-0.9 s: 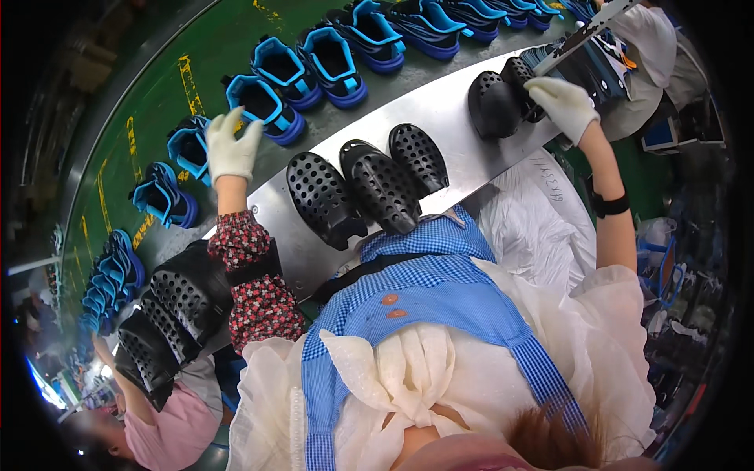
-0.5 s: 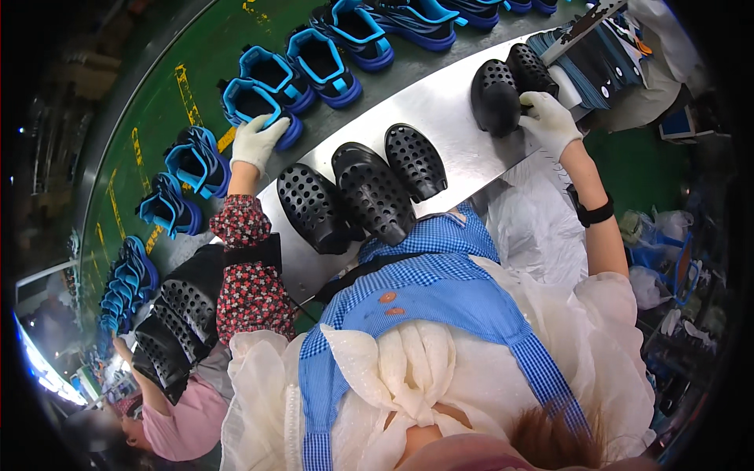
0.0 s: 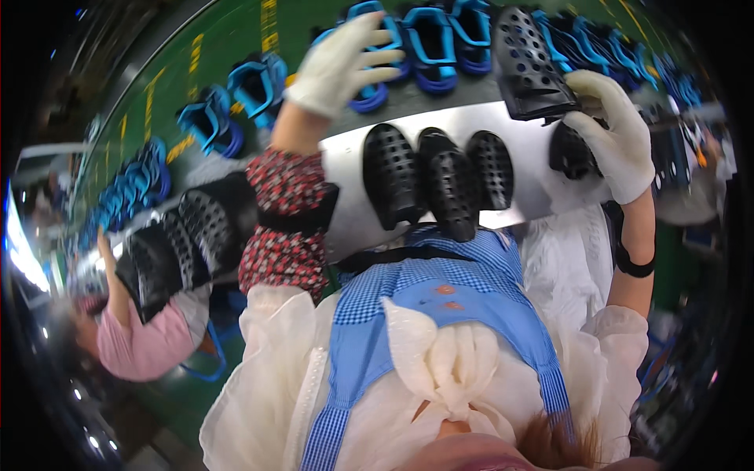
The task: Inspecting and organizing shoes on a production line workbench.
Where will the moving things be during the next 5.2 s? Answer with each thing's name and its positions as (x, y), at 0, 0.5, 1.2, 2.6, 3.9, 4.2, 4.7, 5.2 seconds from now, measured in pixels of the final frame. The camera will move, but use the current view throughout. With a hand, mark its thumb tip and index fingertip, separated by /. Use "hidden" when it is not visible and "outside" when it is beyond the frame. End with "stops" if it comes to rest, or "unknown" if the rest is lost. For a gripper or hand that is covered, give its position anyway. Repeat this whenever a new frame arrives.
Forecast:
black perforated shoe insert: (528, 65) (334, 89) (334, 58) hidden hidden hidden hidden hidden
black perforated shoe insert: (610, 141) (610, 141) (610, 141) (610, 141) (610, 141) (610, 141) (608, 140) (573, 54)
black and blue sneaker: (336, 57) (336, 57) (340, 63) (319, 64) (267, 92) stops
black and blue sneaker: (377, 41) (377, 41) (377, 41) (350, 46) (339, 64) (361, 61) (356, 63) (350, 59)
left hand: (360, 26)/(383, 17) (291, 57)/(293, 57) (364, 92)/(358, 84) (334, 92)/(325, 92) (365, 98)/(355, 94) (390, 84)/(378, 72) (374, 88)/(367, 67) (377, 47)/(372, 33)
right hand: (573, 112)/(573, 79) (345, 104)/(372, 81) (333, 57)/(357, 43) (348, 48)/(365, 40) (576, 54)/(569, 43) (638, 157)/(639, 144) (622, 163)/(624, 148) (608, 103)/(610, 77)

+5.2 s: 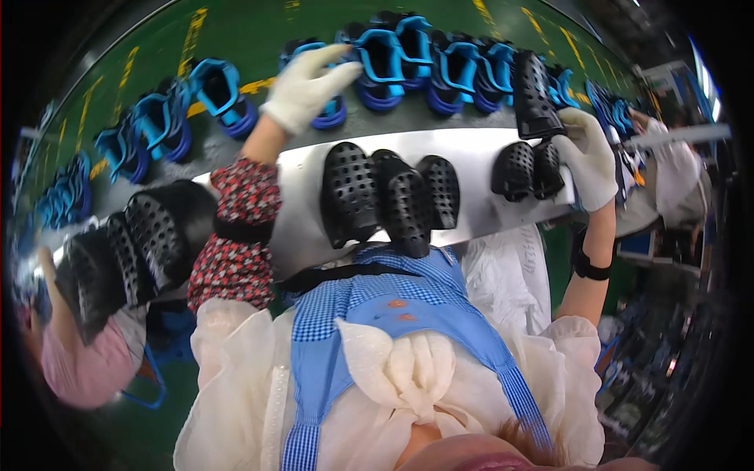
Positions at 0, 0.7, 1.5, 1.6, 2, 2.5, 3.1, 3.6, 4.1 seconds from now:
black perforated shoe insert: (534, 95) (308, 86) hidden hidden hidden hidden hidden hidden hidden
black and blue sneaker: (313, 80) (313, 80) (304, 75) (303, 76) (299, 81) (293, 81) (254, 80) (229, 95) (229, 95)
left hand: (349, 68)/(344, 53) (314, 80)/(322, 71) (328, 113)/(326, 110) (326, 115)/(325, 112) (319, 120)/(317, 120) (318, 117)/(314, 114) (273, 100)/(260, 90) (344, 97)/(331, 82) (332, 104)/(316, 81)
right hand: (556, 137)/(561, 115) (338, 111)/(367, 99) (304, 85)/(321, 77) (305, 87)/(319, 78) (291, 81)/(305, 78) (284, 81)/(298, 76) (396, 67)/(390, 52) (544, 189)/(544, 177) (542, 195)/(545, 180)

